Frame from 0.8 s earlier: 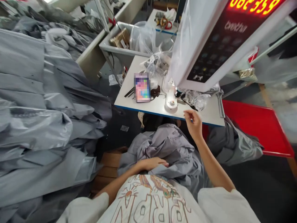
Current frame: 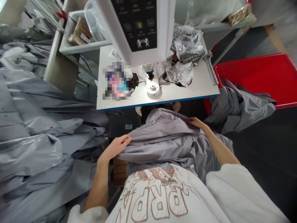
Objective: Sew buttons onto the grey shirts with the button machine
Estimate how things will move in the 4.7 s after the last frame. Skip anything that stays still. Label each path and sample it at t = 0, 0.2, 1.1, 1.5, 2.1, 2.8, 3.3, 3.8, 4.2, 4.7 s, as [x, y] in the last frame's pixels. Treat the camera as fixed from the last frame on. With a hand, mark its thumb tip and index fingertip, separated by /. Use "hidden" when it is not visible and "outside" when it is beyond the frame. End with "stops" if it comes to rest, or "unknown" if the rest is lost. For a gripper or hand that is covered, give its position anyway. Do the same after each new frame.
grey shirt: [167, 138] [170, 137] [167, 137] [165, 133] [165, 133] [166, 133] [177, 144] [178, 135] [173, 140] [171, 138]
left hand: [133, 141]/[134, 143] [135, 157]/[136, 152] [156, 149]/[157, 138] [152, 139]/[156, 138] [166, 151]/[167, 137] [163, 143]/[161, 124] [146, 142]/[154, 131] [156, 122]/[156, 124] [155, 118]/[156, 117] [161, 128]/[158, 127]
right hand: [186, 120]/[188, 121] [192, 118]/[192, 113] [177, 118]/[177, 109] [172, 146]/[169, 143] unknown

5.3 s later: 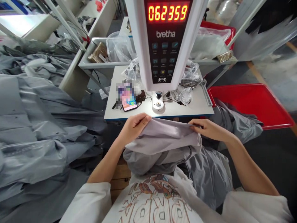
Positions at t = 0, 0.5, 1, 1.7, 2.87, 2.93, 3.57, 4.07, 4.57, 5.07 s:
grey shirt: [167, 144] [163, 145] [175, 149] [165, 141] [169, 141] [169, 142] [169, 142] [168, 141] [166, 143] [160, 142]
left hand: [151, 118]/[144, 127] [119, 119]/[117, 126] [173, 129]/[172, 132] [157, 122]/[153, 130] [152, 131]/[153, 130] [151, 131]/[153, 130] [151, 131]/[152, 130] [150, 131]/[151, 130] [152, 132]/[155, 132] [155, 123]/[150, 132]
right hand: [193, 128]/[187, 129] [206, 127]/[205, 128] [200, 130]/[205, 132] [175, 121]/[176, 124] unknown

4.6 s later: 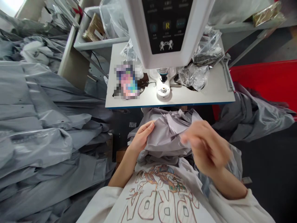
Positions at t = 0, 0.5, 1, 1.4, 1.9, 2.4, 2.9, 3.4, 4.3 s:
grey shirt: [171, 136] [165, 134] [163, 126] [163, 123] [163, 123] [164, 125] stops
left hand: [155, 123]/[159, 123] [158, 113]/[153, 122] [157, 86]/[159, 96] [159, 85]/[155, 94] [159, 86]/[155, 94] [160, 86]/[158, 93] [164, 92]/[162, 86] stops
right hand: [192, 143]/[183, 146] [166, 111]/[170, 116] [166, 85]/[167, 89] [167, 84]/[169, 90] [167, 83]/[166, 87] [166, 85]/[167, 87] [166, 85]/[168, 89] [166, 85]/[167, 90] [167, 85]/[168, 87]

